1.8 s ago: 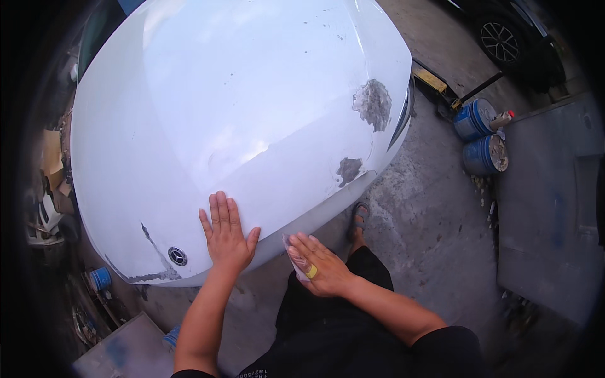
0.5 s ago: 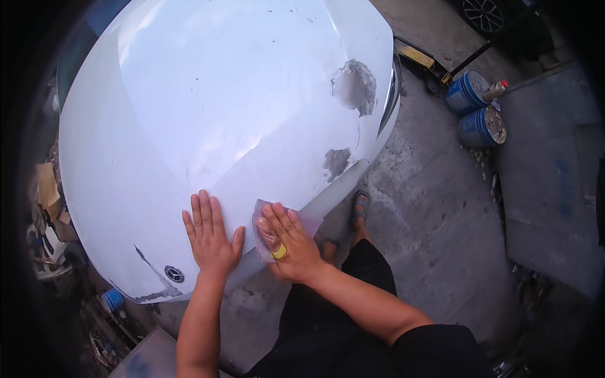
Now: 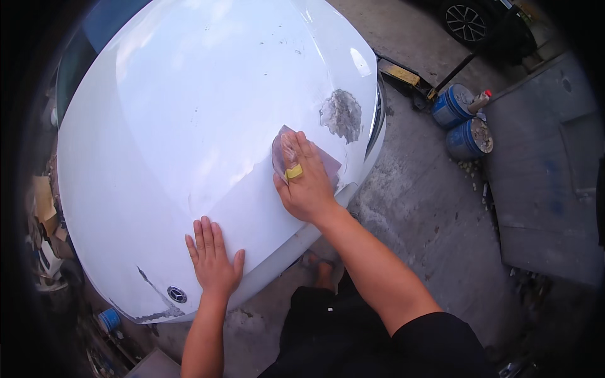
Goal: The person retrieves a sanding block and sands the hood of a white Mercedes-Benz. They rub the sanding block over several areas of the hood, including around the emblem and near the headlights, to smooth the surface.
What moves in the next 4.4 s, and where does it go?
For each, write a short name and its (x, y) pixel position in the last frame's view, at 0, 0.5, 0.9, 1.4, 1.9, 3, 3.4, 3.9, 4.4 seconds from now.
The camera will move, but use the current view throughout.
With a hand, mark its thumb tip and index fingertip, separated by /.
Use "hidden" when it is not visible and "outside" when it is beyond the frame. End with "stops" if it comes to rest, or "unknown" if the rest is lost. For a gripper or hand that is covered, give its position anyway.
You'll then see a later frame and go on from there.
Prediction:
purple sanding pad: (302, 159) (300, 114) (297, 98) (306, 78) (318, 108) (343, 98) (356, 115) (360, 95) (363, 86)
right hand: (276, 184)/(284, 146) (275, 130)/(283, 96) (272, 117)/(277, 85) (283, 95)/(293, 65) (299, 117)/(306, 86) (321, 107)/(330, 79) (338, 122)/(346, 95) (342, 100)/(352, 77) (344, 102)/(355, 78)

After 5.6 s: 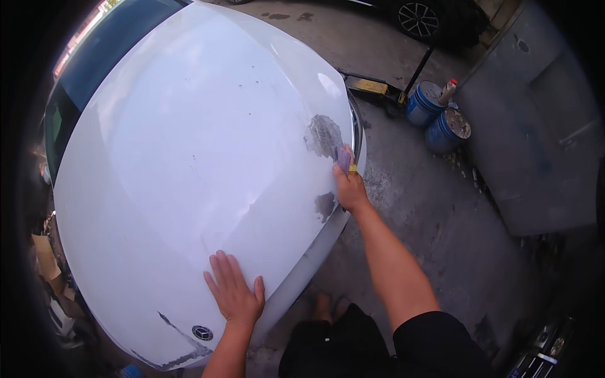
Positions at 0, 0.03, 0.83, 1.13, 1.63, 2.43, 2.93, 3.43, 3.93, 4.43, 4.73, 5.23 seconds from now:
purple sanding pad: (344, 161) (343, 171) (397, 304) (404, 313) (386, 328) (249, 297) (232, 281) (217, 267) (228, 285) (249, 329) (243, 315) (250, 311)
left hand: (254, 279)/(226, 256) (253, 278)/(226, 255) (278, 307)/(253, 283) (265, 291)/(236, 264) (300, 267)/(290, 225) (178, 323)/(151, 302) (176, 323)/(151, 306) (173, 322)/(150, 304) stops
right hand: (335, 171)/(344, 152) (334, 178)/(343, 159) (405, 305)/(405, 282) (412, 314)/(414, 291) (388, 335)/(396, 311) (243, 310)/(227, 289) (227, 296)/(209, 272) (213, 284)/(196, 258) (228, 304)/(210, 282) (244, 336)/(228, 317) (237, 328)/(226, 310) (240, 323)/(235, 302)

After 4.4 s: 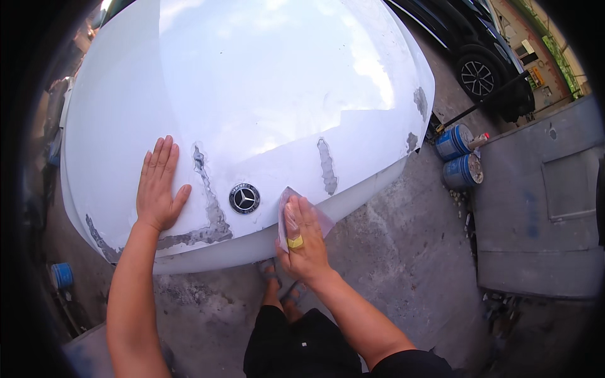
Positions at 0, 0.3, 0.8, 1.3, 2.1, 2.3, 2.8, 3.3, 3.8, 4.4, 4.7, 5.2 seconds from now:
purple sanding pad: (302, 219) (310, 198) (317, 198) (332, 195) (360, 207) (348, 196) (323, 200) (345, 181) (313, 160) (336, 182) (346, 192) (330, 190)
left hand: (185, 183)/(175, 143) (184, 181)/(176, 140) (183, 182)/(174, 142) (185, 181)/(177, 142) (363, 264)/(330, 189) (379, 226)/(359, 188) (344, 194)/(321, 170) (368, 171)/(341, 154) (339, 142)/(308, 125) unknown
right hand: (281, 232)/(292, 191) (280, 217)/(301, 179) (287, 213)/(313, 176) (302, 203)/(330, 171) (350, 229)/(378, 167) (359, 239)/(371, 172) (427, 227)/(419, 195) (444, 214)/(437, 188) (444, 208)/(433, 183) (442, 213)/(428, 195) stops

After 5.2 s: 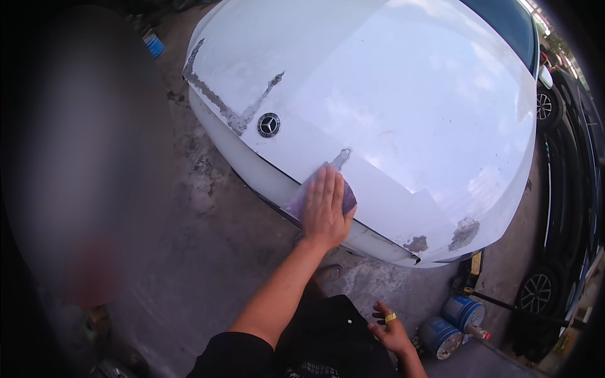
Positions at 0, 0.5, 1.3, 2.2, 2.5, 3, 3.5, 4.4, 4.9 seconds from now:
purple sanding pad: (321, 195) (313, 196) (314, 195) (344, 193) (341, 161) (312, 173) (311, 139) (305, 185) (303, 163)
left hand: (353, 210)/(339, 175) (345, 201)/(324, 172) (343, 205)/(327, 172) (373, 213)/(369, 177) (373, 177)/(366, 140) (335, 189)/(331, 154) (331, 152)/(327, 119) (329, 195)/(322, 161) (330, 173)/(322, 139)
right hand: (369, 326)/(379, 301) (368, 328)/(379, 304) (360, 323)/(369, 303) (356, 320)/(366, 301) (357, 319)/(368, 298) (382, 317)/(383, 293) (442, 303)/(407, 284) (452, 292)/(421, 271) (455, 293)/(424, 274)

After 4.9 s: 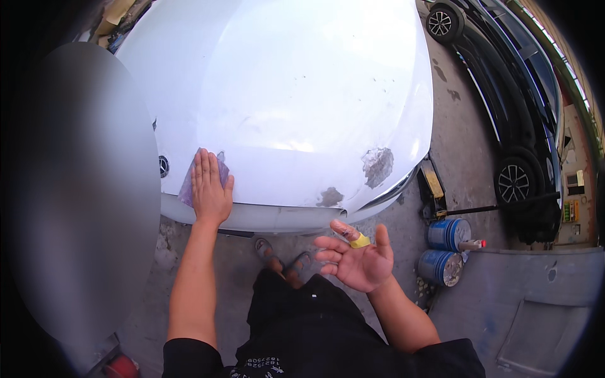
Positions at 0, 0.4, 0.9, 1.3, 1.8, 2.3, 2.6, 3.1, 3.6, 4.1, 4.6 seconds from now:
purple sanding pad: (203, 180) (205, 180) (210, 177) (230, 204) (236, 196) (251, 207) (258, 222) (272, 248) (139, 185) (145, 162) (154, 138)
left hand: (229, 177)/(209, 153) (232, 176)/(211, 152) (239, 171)/(214, 150) (258, 196)/(227, 180) (260, 185)/(228, 168) (282, 203)/(253, 183) unknown
right hand: (383, 224)/(334, 221) (392, 227)/(340, 225) (393, 233)/(342, 234) (391, 230)/(342, 232) (397, 234)/(350, 235) (396, 242)/(354, 242) (399, 245)/(358, 244) (385, 252)/(341, 250) (288, 262)/(245, 246) (243, 321)/(215, 288) (212, 335)/(196, 308)

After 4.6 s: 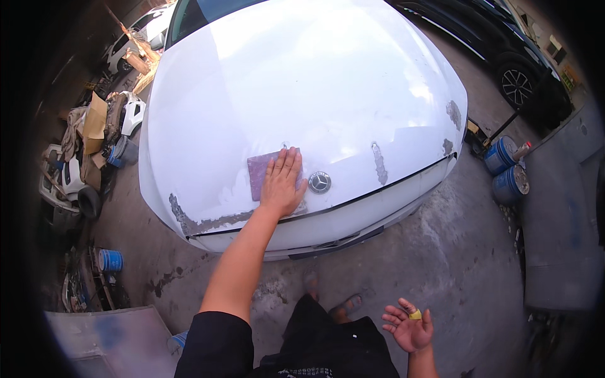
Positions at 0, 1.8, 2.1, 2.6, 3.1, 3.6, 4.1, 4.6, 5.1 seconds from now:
purple sanding pad: (274, 175) (290, 221) (293, 224) (290, 221) (290, 226) (276, 188) (273, 158) (270, 179) hidden
left hand: (304, 182)/(296, 154) (326, 217)/(309, 190) (331, 229)/(313, 204) (329, 221)/(312, 194) (322, 231)/(312, 204) (305, 195)/(301, 163) (301, 167)/(300, 138) (300, 192)/(298, 163) unknown
right hand: (431, 308)/(403, 300) (397, 342)/(401, 337) (400, 342)/(404, 338) (401, 344)/(404, 339) (398, 349)/(402, 344) (390, 348)/(395, 344) (374, 347)/(379, 344) (366, 346)/(372, 343) (371, 344)/(376, 341)

